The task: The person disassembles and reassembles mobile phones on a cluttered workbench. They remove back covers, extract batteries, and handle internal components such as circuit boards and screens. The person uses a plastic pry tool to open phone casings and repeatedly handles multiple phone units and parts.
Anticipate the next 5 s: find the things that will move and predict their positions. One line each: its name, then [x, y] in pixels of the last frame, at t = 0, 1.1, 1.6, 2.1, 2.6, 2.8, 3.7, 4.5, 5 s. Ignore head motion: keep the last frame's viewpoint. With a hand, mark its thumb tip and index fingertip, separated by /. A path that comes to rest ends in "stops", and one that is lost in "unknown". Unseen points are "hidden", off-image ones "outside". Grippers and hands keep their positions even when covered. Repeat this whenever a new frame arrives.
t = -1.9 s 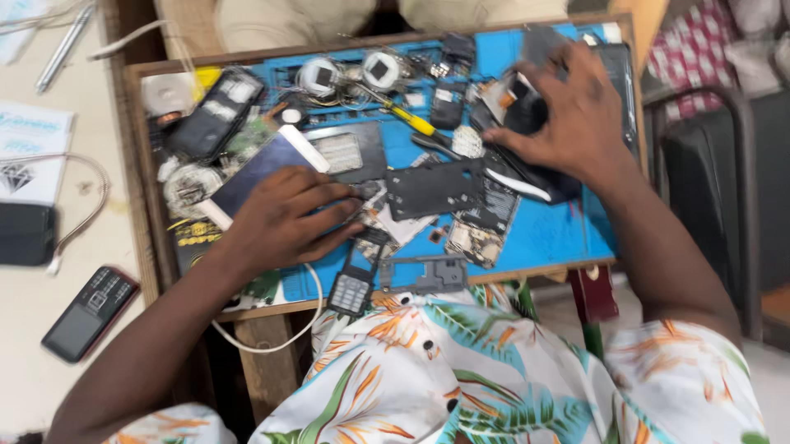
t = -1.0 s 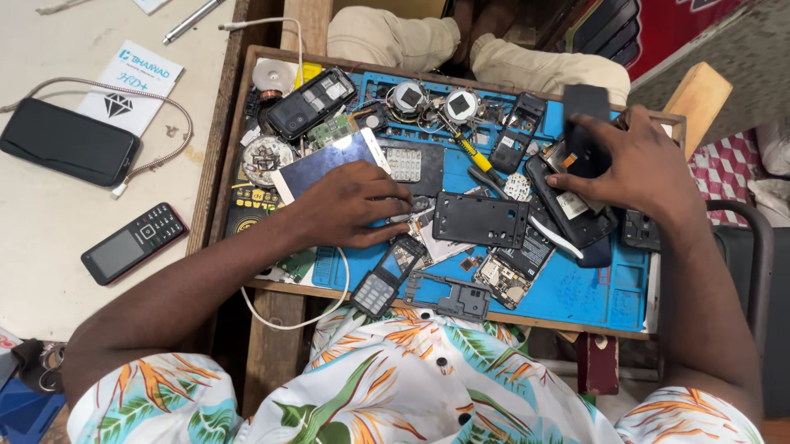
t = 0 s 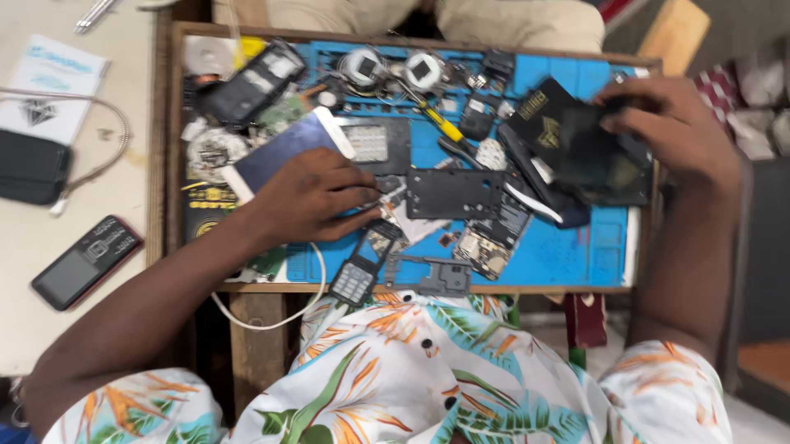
black phone display panel: [602, 155] [492, 157] [424, 175] [433, 206] [435, 193] [431, 188] [431, 184] [436, 184] [443, 184]
black and gold ESD tempered glass protector: [548, 123] [517, 133] stops
left hand: [375, 217]/[370, 203] [412, 248]/[404, 129] [401, 220]/[392, 128] [418, 240]/[425, 170] [417, 220]/[418, 117] [406, 201]/[404, 117] [398, 174]/[406, 138] [401, 173]/[414, 145] [419, 204]/[407, 130]
right hand: [610, 120]/[595, 102] [546, 137]/[544, 129] [479, 183]/[480, 166] [467, 244]/[443, 173] [468, 220]/[462, 164] [465, 221]/[464, 160] [445, 224]/[445, 159] [442, 217]/[445, 156] [476, 224]/[446, 178]

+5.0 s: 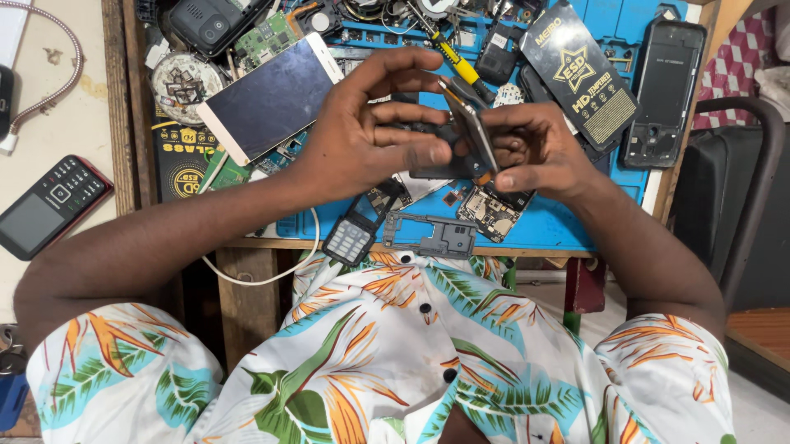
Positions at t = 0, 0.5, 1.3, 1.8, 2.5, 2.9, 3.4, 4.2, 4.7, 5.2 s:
black phone display panel: [470, 131] [452, 133] [458, 128] [455, 131] [457, 111] [465, 109] [476, 122] [474, 121] [532, 76] [542, 74]
black plastic phone frame: [454, 155] [454, 155] [454, 155] [454, 155] [454, 155] [454, 155] [454, 155] [454, 155] [473, 147] [457, 107]
left hand: [441, 154]/[434, 58] [445, 150]/[440, 64] [437, 145]/[431, 59] [438, 167]/[436, 58] [413, 102]/[422, 82] [413, 99]/[420, 83] [411, 134]/[416, 131] [426, 138]/[405, 129] [429, 165]/[449, 100] [414, 116]/[418, 89]
right hand: [503, 181]/[472, 122] [478, 185]/[463, 122] [500, 173]/[461, 126] [464, 194]/[464, 116] [465, 166]/[485, 88] [500, 123]/[498, 115] [525, 134]/[514, 136] [496, 149]/[515, 130] [575, 70]/[565, 81] [590, 69]/[576, 78]

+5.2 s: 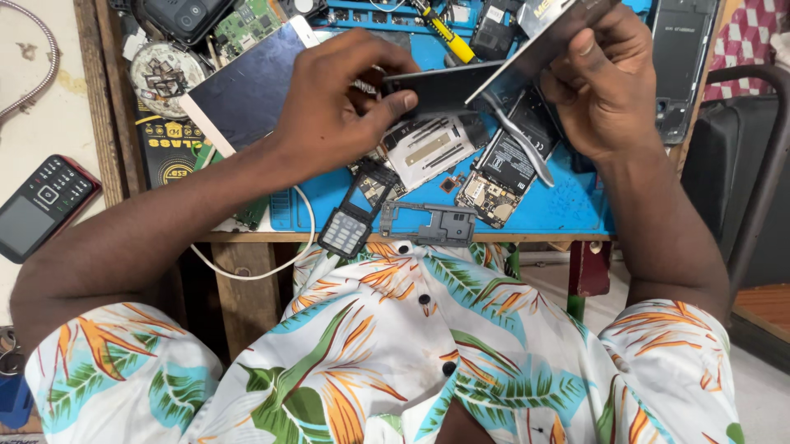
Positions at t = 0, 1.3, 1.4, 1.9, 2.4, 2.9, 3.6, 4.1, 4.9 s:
black phone display panel: [538, 49] [485, 74] [482, 76] [483, 85] [480, 87] [484, 91] [476, 133] [481, 148] [453, 136]
black plastic phone frame: [444, 89] [455, 48] [452, 51] [461, 61] [464, 67] [477, 78] [475, 118] [469, 136] [454, 125]
left hand: [402, 100]/[404, 71] [411, 128]/[424, 70] [412, 132]/[427, 73] [408, 137]/[429, 85] [411, 139]/[431, 90] [420, 148]/[438, 103] [427, 150]/[434, 113] [414, 149]/[439, 115] [427, 168]/[423, 141]
right hand: [589, 42]/[574, 52] [522, 70]/[516, 66] [516, 76]/[511, 66] [503, 89]/[511, 87] [502, 90]/[511, 82] [505, 98]/[518, 82] [517, 107]/[525, 99] [528, 118]/[537, 118] [486, 139]/[510, 117]

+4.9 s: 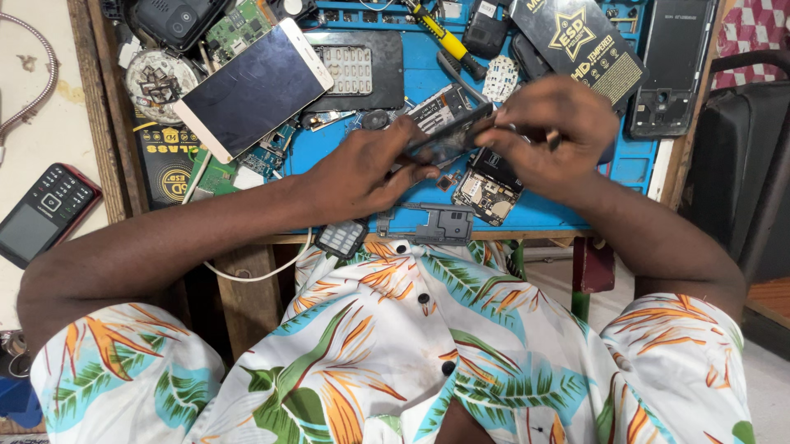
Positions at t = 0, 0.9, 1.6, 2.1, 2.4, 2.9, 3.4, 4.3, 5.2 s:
black phone display panel: [451, 141] [452, 113] [435, 138] [429, 151] [429, 157] [447, 123] [471, 90] [469, 75] [430, 149]
black plastic phone frame: [448, 131] [456, 106] [438, 130] [432, 142] [431, 150] [450, 119] [474, 87] [471, 71] [430, 146]
left hand: [425, 172]/[421, 146] [422, 145]/[430, 105] [424, 120]/[429, 89] [419, 118]/[423, 104] [418, 110]/[419, 108] [436, 163]/[443, 137] [417, 133]/[422, 147] [424, 130]/[407, 148] [424, 141]/[420, 121]
right hand: [483, 142]/[507, 120] [499, 105]/[494, 95] [480, 121]/[480, 114] [480, 123]/[475, 120] [478, 111]/[474, 128] [506, 87]/[494, 107] [548, 59]/[531, 83] [456, 138]/[474, 135] [481, 119]/[483, 112]

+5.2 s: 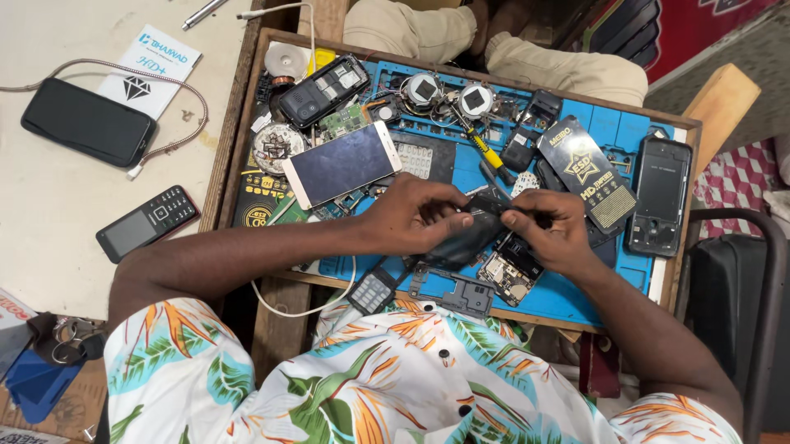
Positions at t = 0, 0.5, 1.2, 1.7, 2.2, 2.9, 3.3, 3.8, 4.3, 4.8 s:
black phone display panel: [467, 233] [467, 223] [462, 230] [457, 227] [460, 228] [478, 201] [487, 180] [489, 174] [483, 183] [475, 191]
black plastic phone frame: [467, 231] [467, 221] [462, 230] [457, 227] [460, 228] [478, 201] [487, 180] [489, 174] [483, 183] [475, 191]
left hand: [466, 223]/[463, 211] [461, 216]/[464, 207] [457, 226]/[458, 217] [456, 219]/[455, 214] [461, 218]/[460, 212] [454, 179]/[454, 176] [457, 181]/[457, 183] [457, 180]/[462, 169] [455, 173]/[452, 181] [462, 197]/[456, 191]
right hand: [507, 218]/[508, 214] [515, 207]/[514, 204] [502, 223]/[506, 217] [493, 217]/[504, 211] [501, 209]/[507, 199] [528, 201]/[519, 201] [534, 187]/[525, 186] [527, 192]/[517, 195] [510, 209]/[505, 203] [502, 217]/[502, 211]

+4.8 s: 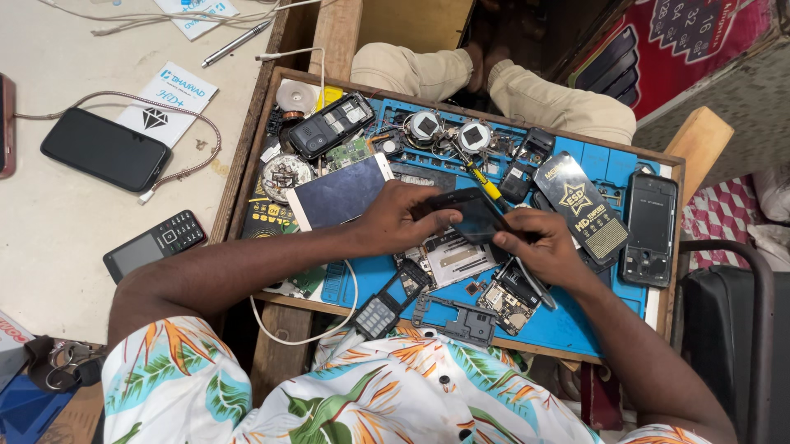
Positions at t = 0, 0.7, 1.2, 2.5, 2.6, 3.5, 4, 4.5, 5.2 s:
black phone display panel: [469, 216] [476, 216] [475, 238] [481, 209] [481, 211] [397, 118] [354, 180] [369, 188] [374, 191]
black plastic phone frame: [469, 216] [476, 216] [475, 238] [481, 209] [481, 211] [397, 118] [354, 180] [369, 188] [374, 191]
left hand: [457, 221]/[452, 215] [470, 236]/[464, 227] [462, 259]/[460, 235] [466, 235]/[461, 233] [467, 235]/[461, 234] [377, 100]/[374, 112] [359, 174]/[357, 150] [366, 180]/[374, 154] [387, 188]/[399, 162]
right hand: [496, 241]/[495, 236] [499, 239]/[500, 228] [497, 248]/[496, 237] [497, 239]/[498, 233] [495, 240]/[497, 236] [489, 247]/[487, 233] [483, 253]/[481, 242] [541, 228]/[547, 226] [593, 236]/[612, 208]

